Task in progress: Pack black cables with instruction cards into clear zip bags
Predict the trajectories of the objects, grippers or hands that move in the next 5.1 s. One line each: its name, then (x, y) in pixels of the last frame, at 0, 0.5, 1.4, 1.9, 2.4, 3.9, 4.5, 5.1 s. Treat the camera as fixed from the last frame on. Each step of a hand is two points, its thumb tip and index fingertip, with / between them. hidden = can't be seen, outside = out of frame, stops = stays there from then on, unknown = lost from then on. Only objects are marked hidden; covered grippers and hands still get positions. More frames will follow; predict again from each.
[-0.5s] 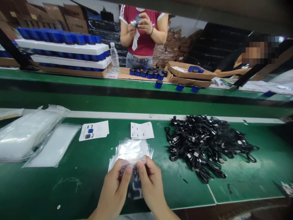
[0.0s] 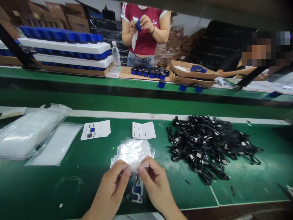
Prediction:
stack of instruction cards: (144, 130) (144, 130) (144, 130) (144, 130) (145, 123) (129, 173) (137, 170) (127, 182)
right hand: (139, 166)/(141, 176) (138, 171)/(137, 182) (130, 180)/(127, 169) (147, 137)/(155, 127) (150, 125)/(150, 124) (121, 202)/(140, 139) (138, 172)/(143, 138) (130, 190)/(123, 162)

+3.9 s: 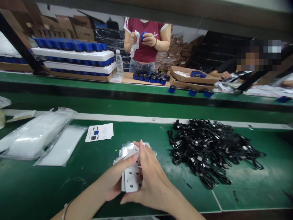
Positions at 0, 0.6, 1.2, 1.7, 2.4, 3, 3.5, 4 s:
stack of instruction cards: (132, 173) (139, 171) (130, 181) (139, 175) (133, 169) (135, 177) (137, 171) (139, 170)
left hand: (138, 152)/(145, 153) (126, 167)/(139, 154) (124, 185)/(144, 176) (137, 172)/(142, 174) (130, 169)/(132, 179) (134, 176)/(133, 193) (130, 171)/(133, 185) (130, 167)/(133, 175)
right hand: (124, 201)/(143, 140) (141, 173)/(146, 140) (133, 189)/(126, 162) (143, 171)/(148, 145) (137, 178)/(140, 179) (139, 179)/(139, 193) (139, 174)/(137, 191) (144, 161)/(144, 168)

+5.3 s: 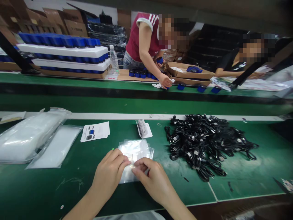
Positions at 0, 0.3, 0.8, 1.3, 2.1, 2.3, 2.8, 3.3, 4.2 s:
clear zip bag: (125, 160) (115, 159) (114, 162) (124, 167) (119, 168) (119, 177) (127, 174) (129, 171) (131, 169)
left hand: (128, 160)/(127, 164) (126, 163)/(126, 167) (126, 170)/(125, 167) (123, 166)/(125, 151) (116, 159)/(117, 163) (119, 162)/(119, 164) (126, 172)/(132, 173) (127, 172)/(134, 169) (129, 171)/(126, 184)
right hand: (135, 167)/(134, 171) (133, 168)/(134, 166) (138, 162)/(134, 164) (133, 163)/(133, 159) (131, 169)/(127, 160) (126, 169)/(128, 172) (126, 165)/(127, 172) (128, 167)/(128, 174) (137, 173)/(132, 170)

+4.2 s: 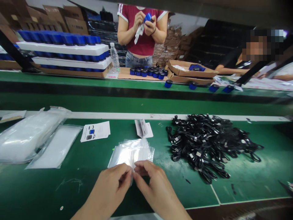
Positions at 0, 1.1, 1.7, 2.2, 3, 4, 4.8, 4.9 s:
clear zip bag: (132, 171) (120, 161) (114, 146) (111, 142) (122, 160) (121, 158) (126, 159) (126, 159)
printed instruction card: hidden hidden (123, 177) (125, 174) (125, 162) (119, 156) (125, 162) (125, 162)
coiled black cable: hidden hidden hidden hidden hidden (167, 152) (142, 178) (140, 177)
left hand: (129, 173)/(126, 186) (118, 169)/(114, 182) (110, 154)/(110, 163) (108, 154)/(108, 161) (130, 177)/(133, 180) (131, 168)/(132, 175) (128, 177)/(131, 177) (129, 178)/(132, 180)
right hand: (137, 175)/(132, 172) (145, 137)/(148, 131) (140, 175)/(136, 182) (126, 181)/(127, 190) (138, 170)/(137, 170) (168, 152)/(164, 156) (143, 188)/(131, 167) (143, 181)/(132, 173)

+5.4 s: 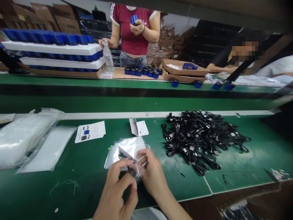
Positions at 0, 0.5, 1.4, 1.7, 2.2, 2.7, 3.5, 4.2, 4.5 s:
clear zip bag: (128, 164) (120, 183) (126, 183) (126, 180) (124, 186) (121, 188) (121, 196) hidden hidden
printed instruction card: (127, 164) (117, 192) (123, 187) (124, 189) (122, 197) (118, 194) (118, 201) hidden hidden
coiled black cable: (132, 171) (127, 179) (129, 184) (129, 180) (126, 190) (124, 191) (125, 196) hidden hidden
left hand: (131, 182)/(133, 188) (129, 169)/(126, 162) (125, 169)/(127, 173) (124, 164)/(126, 168) (122, 168)/(127, 174) (119, 170)/(121, 177) (112, 179)/(117, 186) unknown
right hand: (135, 165)/(137, 163) (132, 180)/(133, 170) (138, 167)/(138, 175) (130, 168)/(129, 171) (129, 167)/(125, 172) (128, 171)/(128, 181) (127, 179)/(129, 188) (128, 169)/(125, 164) (133, 167)/(127, 168)

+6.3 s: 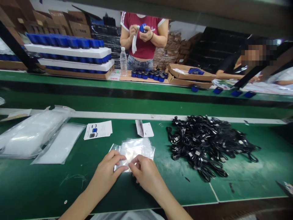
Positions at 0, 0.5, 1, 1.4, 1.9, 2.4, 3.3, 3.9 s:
clear zip bag: (122, 159) (129, 170) (134, 169) (135, 170) (138, 166) (135, 176) (137, 176) (137, 174)
left hand: (125, 164)/(126, 160) (129, 174)/(133, 166) (131, 173)/(136, 169) (133, 174)/(136, 175) (131, 174)/(138, 161) (134, 170)/(133, 175) (135, 176)/(143, 169) (138, 176)/(141, 176)
right hand: (133, 163)/(131, 168) (131, 166)/(128, 172) (134, 166)/(133, 174) (135, 167)/(134, 175) (136, 169)/(133, 169) (140, 172)/(139, 177) (138, 169)/(138, 176) (138, 172)/(136, 178)

